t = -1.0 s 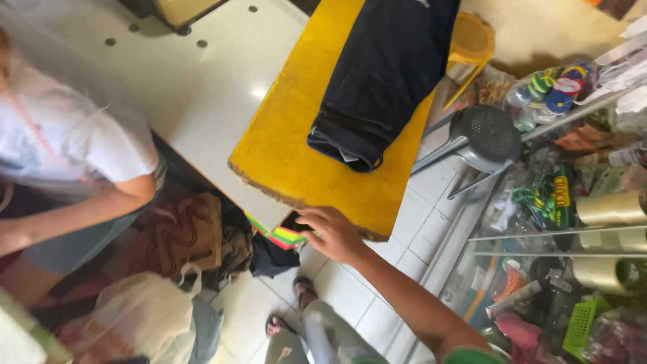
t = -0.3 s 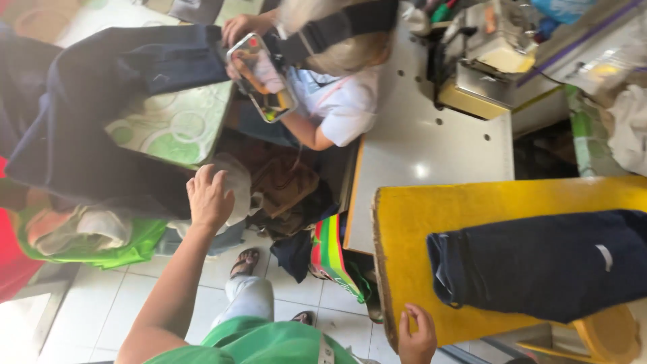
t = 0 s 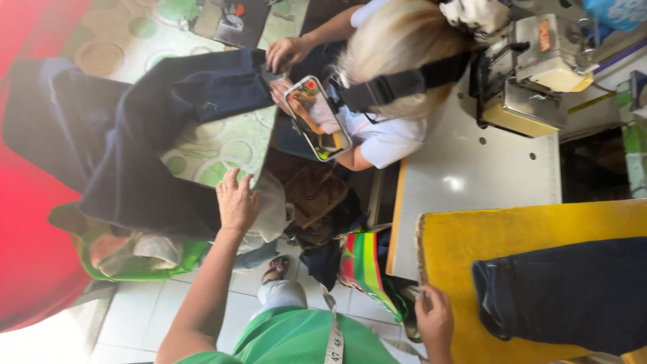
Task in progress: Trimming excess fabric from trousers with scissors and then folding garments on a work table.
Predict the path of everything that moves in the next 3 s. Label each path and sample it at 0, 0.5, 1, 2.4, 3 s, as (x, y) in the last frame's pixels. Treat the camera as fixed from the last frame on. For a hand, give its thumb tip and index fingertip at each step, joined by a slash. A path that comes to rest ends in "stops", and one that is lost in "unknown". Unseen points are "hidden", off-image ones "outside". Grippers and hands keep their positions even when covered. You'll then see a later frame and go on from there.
left hand: (257, 193)/(250, 175) (256, 170)/(248, 156) (257, 169)/(248, 155) (256, 168)/(248, 156) (411, 277)/(420, 266)
right hand: (420, 297)/(421, 289) (392, 275)/(394, 266) (386, 273)/(387, 264) (394, 295)/(396, 285) outside

